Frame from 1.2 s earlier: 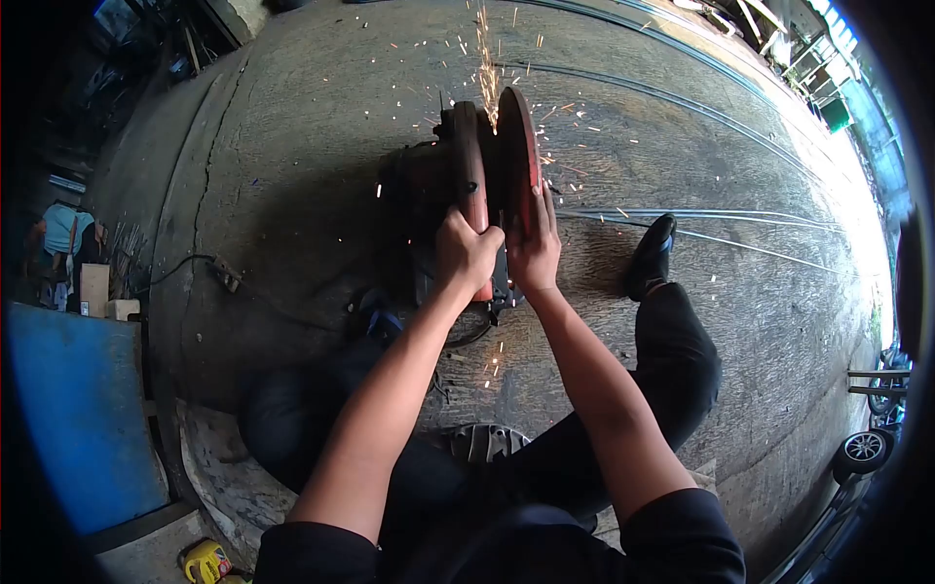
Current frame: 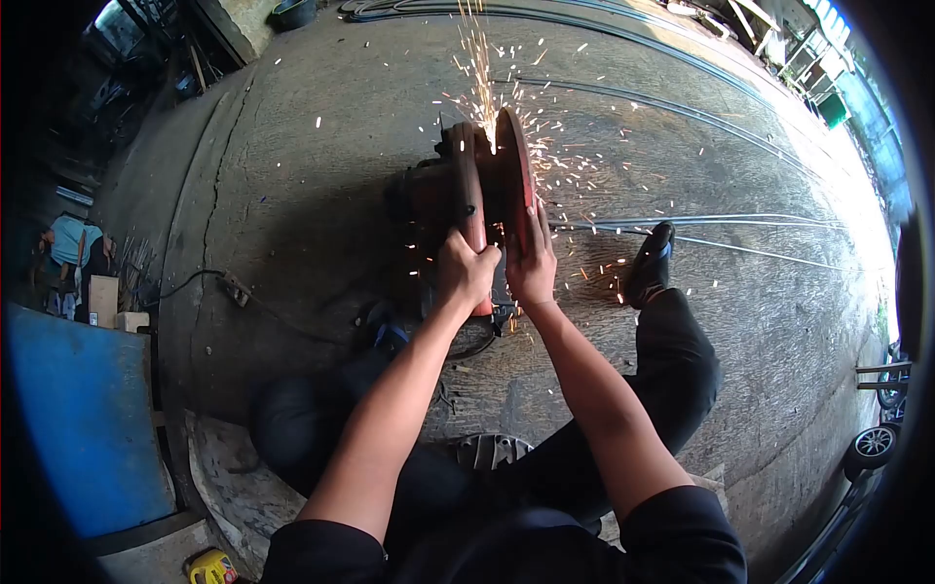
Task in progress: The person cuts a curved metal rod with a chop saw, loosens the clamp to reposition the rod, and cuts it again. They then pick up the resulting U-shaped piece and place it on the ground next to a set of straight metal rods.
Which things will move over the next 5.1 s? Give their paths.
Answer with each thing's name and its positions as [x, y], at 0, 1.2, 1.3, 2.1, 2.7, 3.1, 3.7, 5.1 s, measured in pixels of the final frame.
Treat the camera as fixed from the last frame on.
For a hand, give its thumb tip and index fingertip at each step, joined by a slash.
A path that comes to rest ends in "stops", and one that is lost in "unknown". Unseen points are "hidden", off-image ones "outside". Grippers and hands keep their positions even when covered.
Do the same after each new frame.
red chop saw: [475, 187] [476, 162] [476, 162] [472, 154] stops
U-shaped metal rod: hidden [425, 276] [425, 276] [423, 279] [423, 276] [414, 278] [396, 331] [429, 379]
left hand: [491, 248]/[473, 240] [487, 121]/[481, 127] [488, 120]/[482, 126] [423, 273]/[420, 285] [422, 272]/[429, 275] [413, 269]/[421, 275] [383, 324]/[395, 325] [331, 367]/[364, 374]
right hand: [517, 237]/[532, 205] [503, 329]/[486, 327] [503, 326]/[489, 323] [489, 334]/[490, 332] [494, 337]/[512, 323] [454, 380]/[460, 367] [425, 389]/[421, 384] [485, 346]/[486, 285]

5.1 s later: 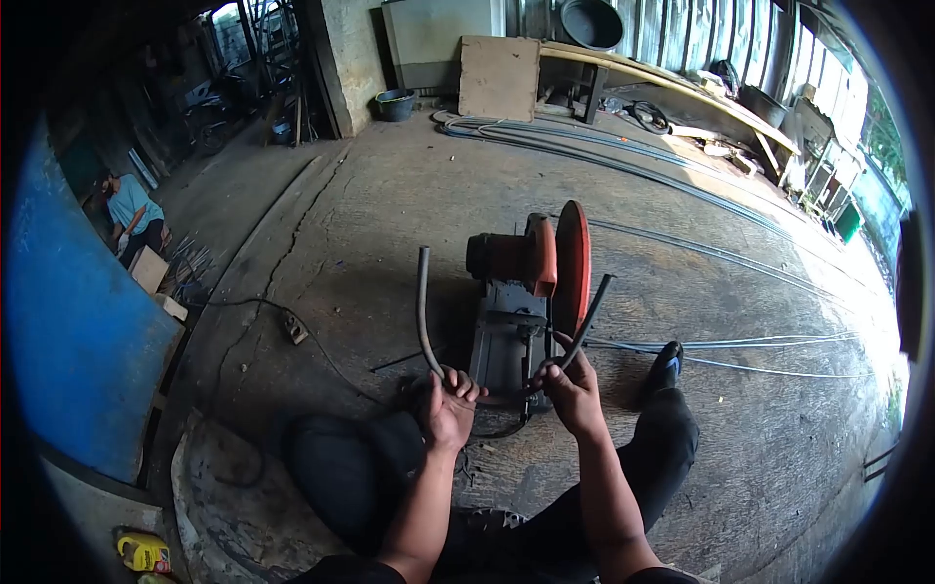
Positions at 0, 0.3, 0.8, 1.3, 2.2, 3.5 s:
U-shaped metal rod: [500, 399] [504, 398] [495, 402] [415, 405] [261, 470] [261, 473]
left hand: [430, 374]/[454, 384] [434, 374]/[458, 385] [434, 374]/[456, 387] [341, 387]/[358, 362] [222, 489]/[227, 486] [237, 486]/[240, 489]
right hand: [551, 367]/[554, 336] [555, 365]/[556, 335] [552, 364]/[554, 335] [468, 330]/[463, 305] [230, 413]/[226, 405] [242, 439]/[242, 435]

